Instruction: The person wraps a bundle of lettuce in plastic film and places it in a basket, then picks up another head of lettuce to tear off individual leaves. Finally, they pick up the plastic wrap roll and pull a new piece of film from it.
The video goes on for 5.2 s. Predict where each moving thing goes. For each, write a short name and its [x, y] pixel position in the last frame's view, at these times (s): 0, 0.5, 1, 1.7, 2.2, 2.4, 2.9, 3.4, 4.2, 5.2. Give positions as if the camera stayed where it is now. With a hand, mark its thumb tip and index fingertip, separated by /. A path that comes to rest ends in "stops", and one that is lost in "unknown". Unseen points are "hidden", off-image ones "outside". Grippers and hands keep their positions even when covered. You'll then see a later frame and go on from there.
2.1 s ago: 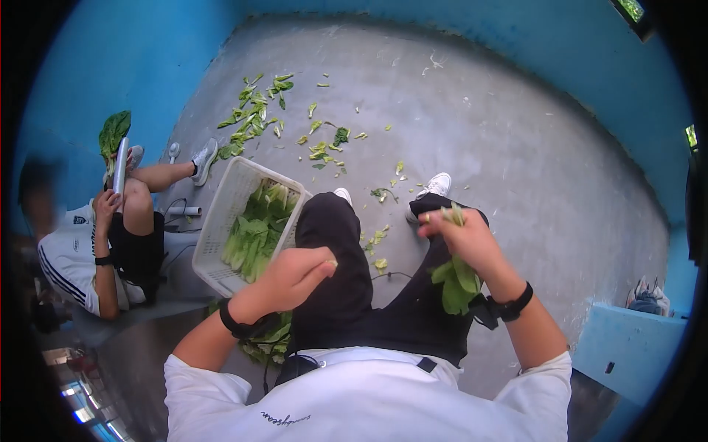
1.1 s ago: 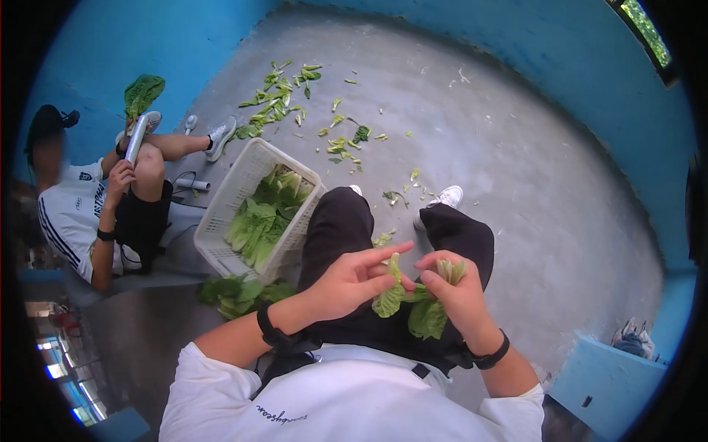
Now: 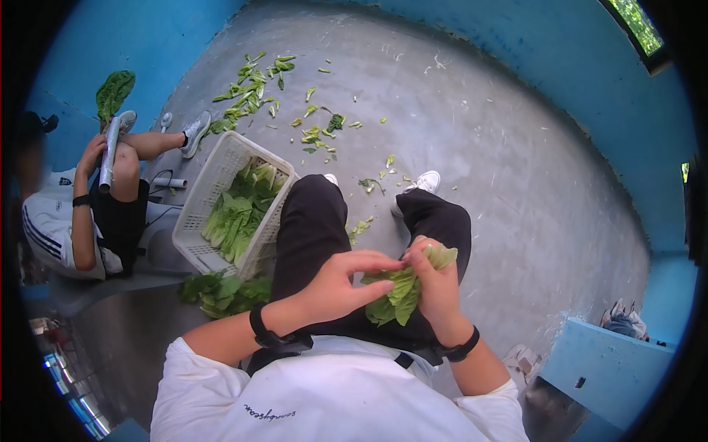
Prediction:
bunch of lettuce leaves: [405, 290] [418, 286] [420, 259] [405, 191] [375, 179] [376, 182] [366, 180] [359, 185] [373, 202] [329, 228]
head of lettuce: hidden hidden hidden [246, 241] [246, 241] [246, 241] [252, 243] [245, 242] [216, 211] [151, 155]
left hand: [387, 287]/[398, 270] [388, 278]/[395, 244] [327, 242]/[339, 233] [230, 226]/[230, 225] [239, 236]/[239, 241] [240, 239]/[240, 246] [257, 253]/[255, 258] [244, 252]/[239, 259] [220, 217]/[216, 224] [164, 152]/[179, 152]
right hand: [412, 251]/[408, 259] [462, 229]/[448, 229] [487, 210]/[483, 203] [431, 140]/[433, 135] [390, 130]/[391, 124] [389, 131]/[390, 126] [378, 130]/[378, 127] [373, 133]/[373, 129] [397, 147]/[396, 142] [317, 216]/[318, 186]

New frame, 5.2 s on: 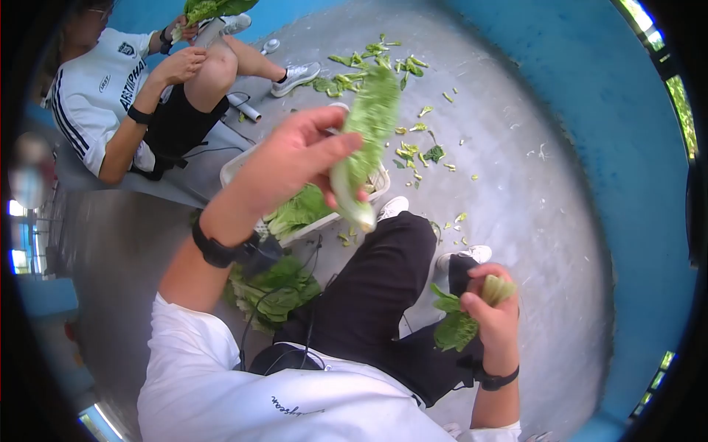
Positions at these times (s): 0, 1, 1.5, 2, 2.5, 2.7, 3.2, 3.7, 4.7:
bunch of lettuce leaves: [465, 315] [509, 380] [531, 393] [545, 401] [501, 378] [486, 372] [485, 366] [483, 387] [473, 363]
head of lettuce: [363, 144] [518, 361] [550, 374] [569, 381] [479, 356] [469, 355] [479, 359] [481, 360] [455, 362]
left hand: [362, 139]/[368, 144] [497, 375]/[544, 316] [541, 401]/[562, 380] [554, 394]/[569, 365] [489, 354]/[492, 340] [464, 350]/[466, 333] [464, 355]/[467, 339] [455, 351]/[466, 338] [458, 345]/[467, 329]
right hand: [460, 298]/[473, 270] [511, 362]/[523, 345] [577, 369]/[577, 356] [586, 382]/[581, 369] [501, 346]/[501, 342] [480, 344]/[479, 339] [482, 344]/[486, 330] [486, 365]/[492, 360] [474, 335]/[476, 322]

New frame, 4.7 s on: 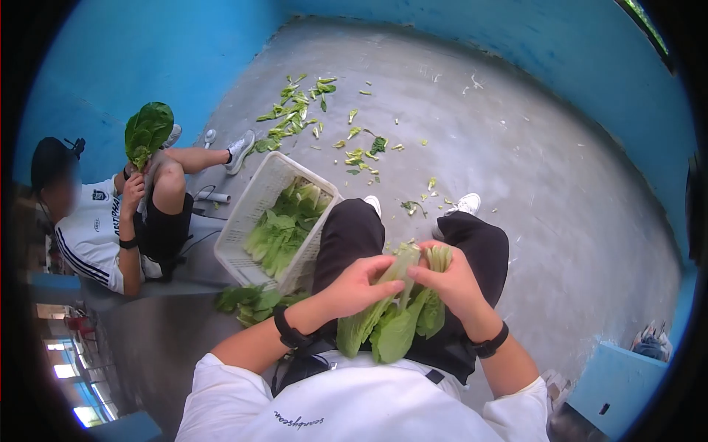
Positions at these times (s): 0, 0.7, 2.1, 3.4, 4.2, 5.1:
bunch of lettuce leaves: [431, 296] [440, 315] [423, 301] [406, 309] [435, 303] [419, 308]
head of lettuce: [378, 296] [373, 283] [378, 289] [375, 283] [352, 276] [394, 284]
left hand: [402, 285]/[411, 267] [382, 294]/[392, 280] [400, 276]/[401, 272] [381, 291]/[389, 276] [366, 276]/[376, 265] [402, 293]/[402, 283]
right hand: [409, 267]/[411, 256] [412, 295]/[420, 288] [409, 271]/[409, 268] [400, 295]/[409, 285] [443, 272]/[456, 273] [414, 286]/[427, 279]

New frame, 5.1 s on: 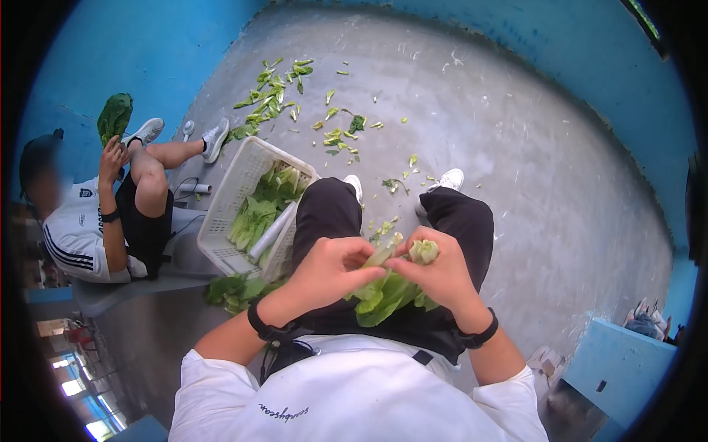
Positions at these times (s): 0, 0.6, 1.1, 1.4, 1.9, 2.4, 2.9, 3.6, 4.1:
bunch of lettuce leaves: [398, 287] [394, 298] [402, 290] [401, 289] [419, 277] [417, 277] [418, 286] [407, 296] [416, 295]
head of lettuce: [371, 263] [356, 260] [343, 253] [353, 256] [376, 270] [374, 268] [380, 271] [374, 256] [350, 259]
left hand: [379, 272]/[379, 262] [351, 266]/[354, 255] [349, 247]/[362, 247] [367, 257]/[376, 248] [400, 285]/[391, 255] [392, 265]/[391, 250] [393, 266]/[400, 254] [367, 266]/[372, 252] [359, 241]/[376, 247]
right hand: [392, 264]/[405, 257] [398, 275]/[390, 268] [419, 265]/[416, 271] [423, 248]/[419, 249] [418, 248]/[428, 231] [422, 230]/[424, 224] [399, 253]/[406, 242] [395, 271]/[400, 265] [427, 264]/[425, 269]

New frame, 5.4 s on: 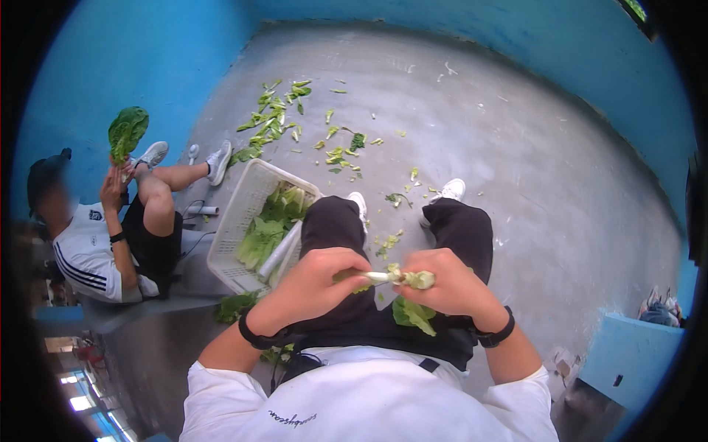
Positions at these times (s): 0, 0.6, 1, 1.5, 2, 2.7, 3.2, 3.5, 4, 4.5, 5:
bunch of lettuce leaves: [415, 304] [412, 290] [410, 291] [405, 296] [411, 297] [411, 291] [411, 294] [413, 299] [416, 303] [418, 322] [429, 260]
head of lettuce: [367, 278] [365, 263] [371, 267] [387, 269] [381, 274] [368, 260] [394, 271] [380, 273] [392, 295] [389, 316] [341, 247]
left hand: [367, 281]/[368, 274] [367, 258]/[373, 260] [372, 257]/[389, 257] [390, 273]/[392, 268] [376, 282]/[378, 278] [364, 266]/[368, 264] [392, 277]/[396, 275] [391, 277]/[396, 270] [395, 305]/[387, 314] [367, 315]/[360, 313] [344, 254]/[348, 268]
right hand: [400, 291]/[402, 282] [435, 248]/[427, 252] [418, 247]/[413, 249] [396, 269]/[397, 269] [392, 285]/[399, 278] [421, 262]/[418, 263] [420, 256]/[420, 253] [407, 272]/[408, 261] [403, 298]/[405, 289] [397, 313]/[396, 310] [433, 189]/[429, 182]

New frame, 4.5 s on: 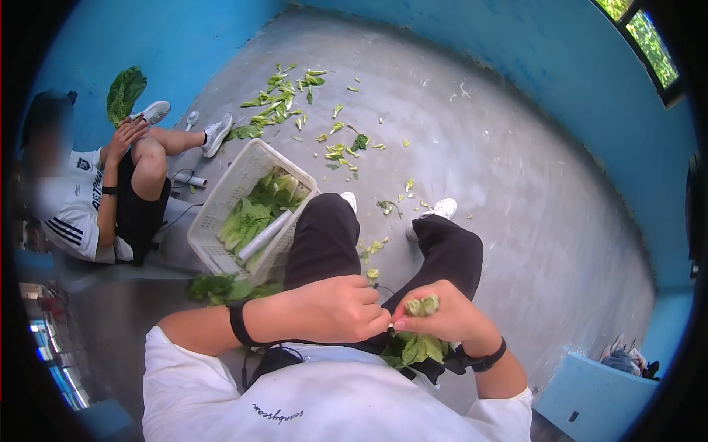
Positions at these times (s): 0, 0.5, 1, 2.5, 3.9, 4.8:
bunch of lettuce leaves: [418, 334] [429, 275] [426, 277] [423, 301] [412, 288] [435, 289]
head of lettuce: [391, 325] [354, 250] [370, 255] [399, 281] hidden hidden
left hand: [368, 322]/[362, 319] [358, 258]/[356, 273] [374, 241]/[391, 254] [418, 283]/[420, 277] [430, 302]/[430, 281] [394, 282]/[400, 261]
right hand: [399, 323]/[397, 320] [447, 209]/[442, 201] [449, 218]/[442, 211] [423, 268]/[427, 270] [421, 278]/[428, 257] [502, 250]/[498, 240]

